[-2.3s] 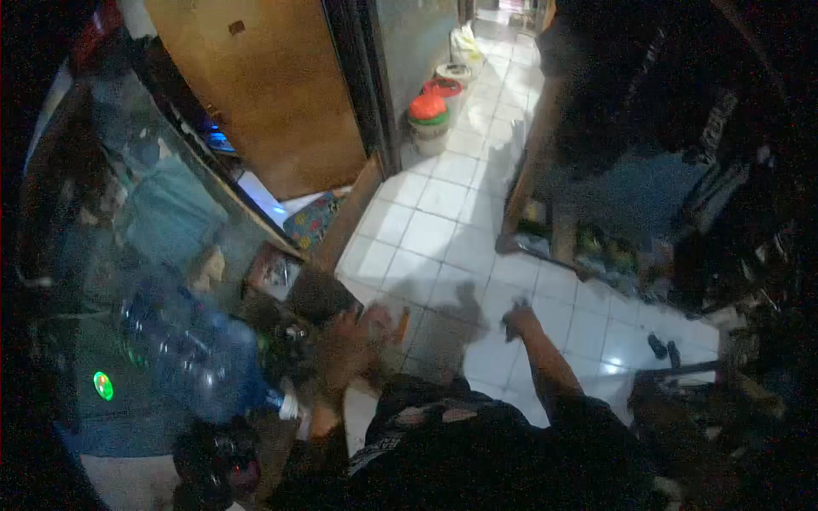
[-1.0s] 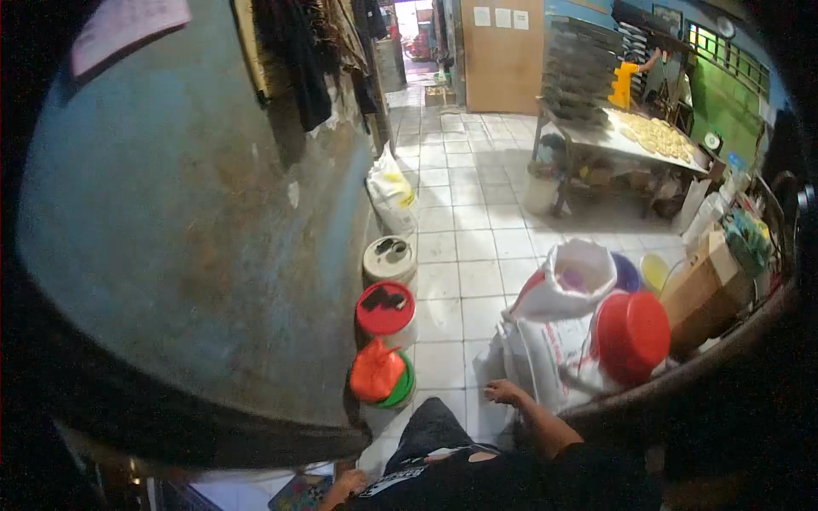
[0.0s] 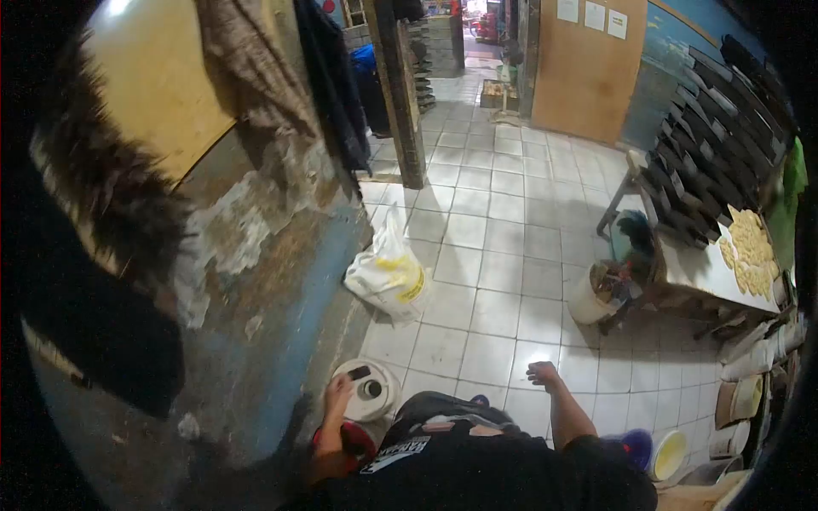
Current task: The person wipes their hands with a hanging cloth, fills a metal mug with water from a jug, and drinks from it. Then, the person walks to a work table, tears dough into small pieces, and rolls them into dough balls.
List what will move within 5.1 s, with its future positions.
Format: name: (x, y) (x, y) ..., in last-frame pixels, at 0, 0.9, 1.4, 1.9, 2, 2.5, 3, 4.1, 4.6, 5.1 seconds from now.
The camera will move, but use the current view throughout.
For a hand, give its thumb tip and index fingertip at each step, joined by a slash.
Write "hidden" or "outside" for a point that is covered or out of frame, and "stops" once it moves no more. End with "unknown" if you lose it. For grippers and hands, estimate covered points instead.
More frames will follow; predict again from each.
left hand: (347, 379)/(348, 374) (553, 277)/(545, 281) (687, 295)/(683, 296) (746, 320)/(743, 322) (746, 328)/(744, 330) (770, 351)/(766, 351) unknown
right hand: (527, 365)/(526, 368) (596, 408)/(594, 412) (662, 401)/(657, 403) (675, 412)/(672, 416) (679, 417)/(675, 419) (764, 411)/(762, 412) unknown

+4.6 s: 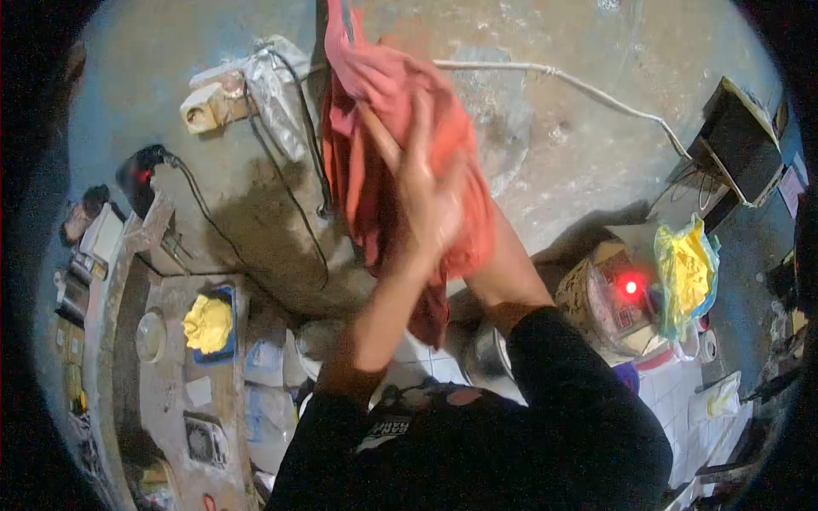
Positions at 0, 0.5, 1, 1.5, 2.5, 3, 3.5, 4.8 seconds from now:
red-orange cloth: (403, 166) (366, 180) (373, 150) (355, 160) (355, 124) (351, 138) (386, 148) (519, 398)
left hand: (459, 151)/(416, 97) (411, 157)/(399, 128) (354, 135)/(375, 113) (282, 61)/outside (391, 198)/(390, 148) (334, 129)/(313, 105) (386, 171)/(355, 148) (558, 447)/(560, 431)
right hand: (431, 67)/(387, 49) (438, 83)/(397, 73) (390, 137)/(379, 131) (375, 168)/(358, 165) (349, 177)/(353, 139) (377, 210)/(347, 182) (419, 136)/(370, 129) (562, 504)/(562, 495)

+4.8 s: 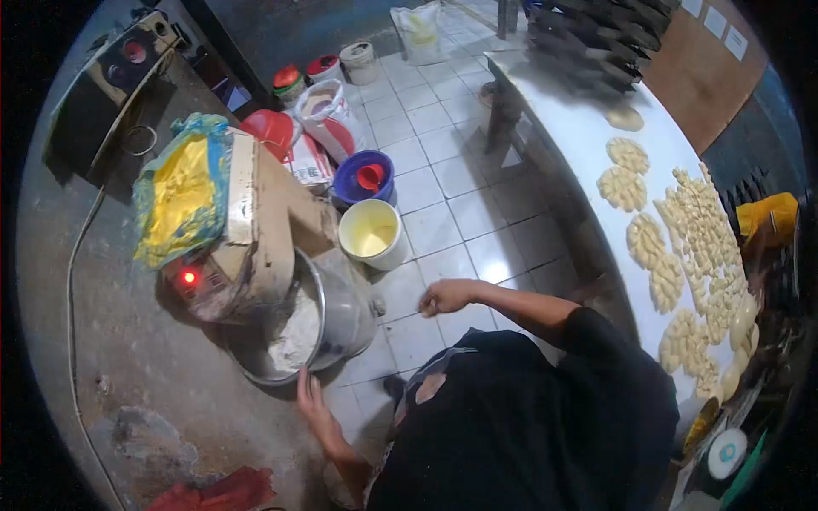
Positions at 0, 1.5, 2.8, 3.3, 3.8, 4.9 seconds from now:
left hand: (311, 386)/(304, 374) outside (490, 30)/(491, 32) (528, 38)/(524, 41) (534, 42)/(531, 47) (540, 45)/(535, 49)
right hand: (426, 322)/(420, 313) outside (547, 74)/(546, 79) (572, 92)/(572, 95) (578, 104)/(584, 109) (576, 93)/(582, 97)

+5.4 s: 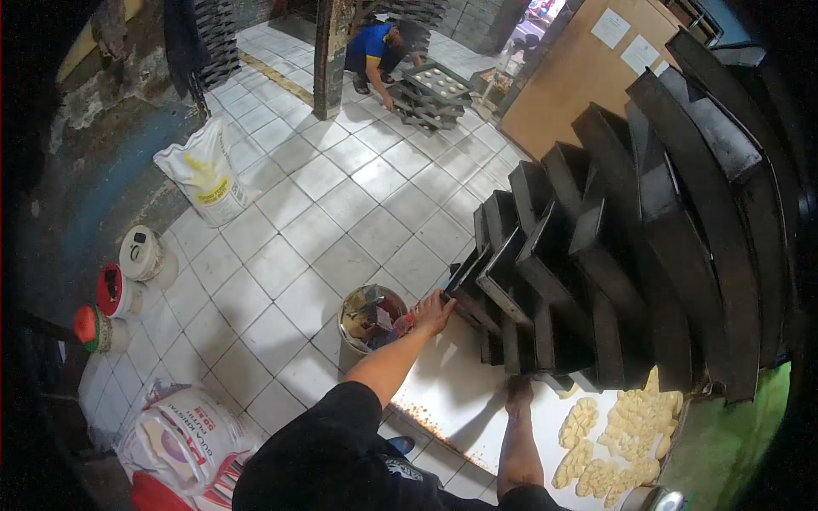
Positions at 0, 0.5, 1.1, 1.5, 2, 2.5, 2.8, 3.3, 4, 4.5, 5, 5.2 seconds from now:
left hand: (456, 301)/(439, 289) (451, 309)/(437, 292) (328, 457)/(316, 440) (263, 470)/(260, 468) (164, 397)/(166, 395) (105, 409)/(109, 413) (63, 396)/(68, 401) unknown
right hand: (521, 376)/(517, 372) (452, 446)/(450, 441) (422, 477)/(421, 470) (354, 456)/(357, 452) (268, 333)/(270, 339) (100, 267)/(100, 267) (70, 309)/(72, 309) unknown

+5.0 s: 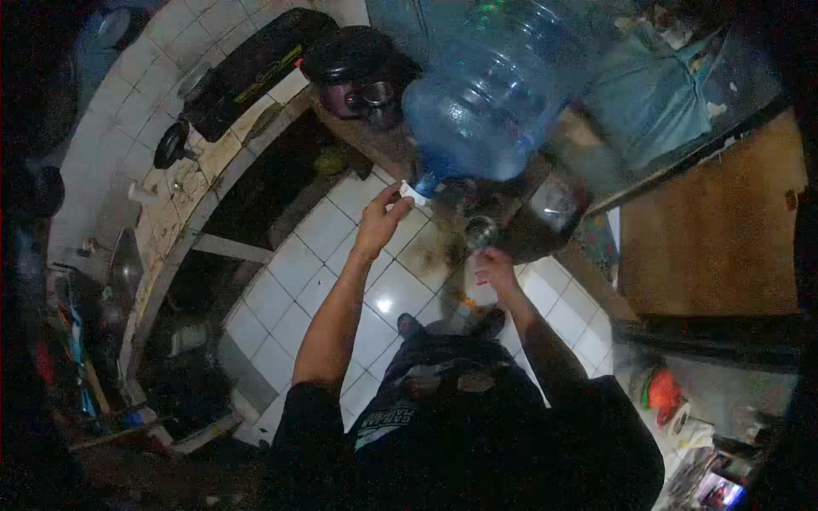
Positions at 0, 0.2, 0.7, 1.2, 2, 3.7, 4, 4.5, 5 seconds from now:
metal mug: (481, 234) (409, 239) (403, 229) (406, 224) (404, 232) (549, 509) (596, 499) (608, 506) (627, 496)
left hand: (409, 199)/(398, 187) (407, 206)/(399, 184) (401, 207)/(401, 184) (407, 207)/(404, 184) (404, 205)/(402, 181) (375, 355)/(372, 351) (389, 367)/(388, 368) (389, 378)/(390, 377) (413, 392)/(410, 388)
right hand: (475, 253)/(474, 256) (419, 259)/(415, 260) (399, 250)/(400, 252) (402, 245)/(398, 244) (400, 250)/(404, 254) (620, 471)/(616, 450) (647, 455)/(645, 436) (655, 463)/(652, 445) (667, 458)/(664, 439)

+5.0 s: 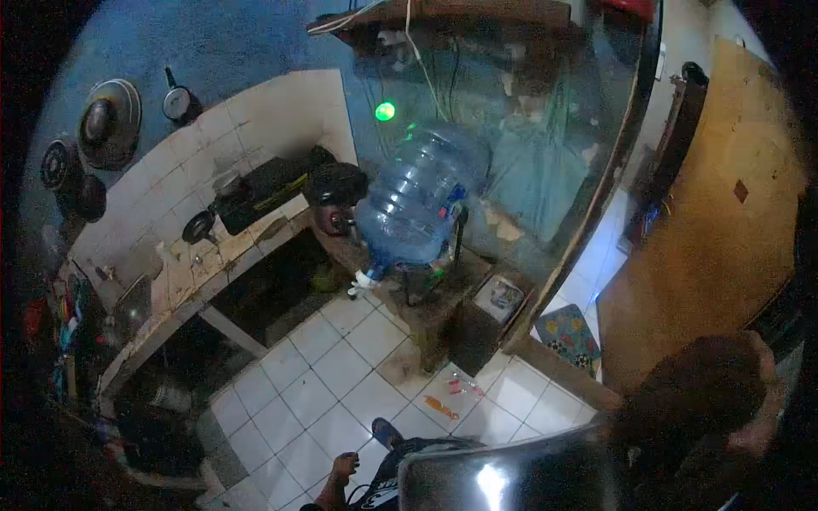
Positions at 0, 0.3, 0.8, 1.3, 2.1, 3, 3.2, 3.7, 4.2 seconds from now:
metal mug: (509, 477) (526, 465) (449, 322) (443, 297) hidden hidden hidden hidden hidden
left hand: (364, 458)/(363, 456) (372, 459)/(368, 455) (341, 451)/(346, 453) (319, 373)/(322, 373) (551, 394)/(548, 392) (679, 498)/(675, 495) outside/(683, 510) unknown
right hand: (532, 410)/(531, 399) (546, 404)/(545, 394) (467, 339)/(471, 345) (436, 306)/(446, 311) (591, 492)/(585, 497) outside outside unknown

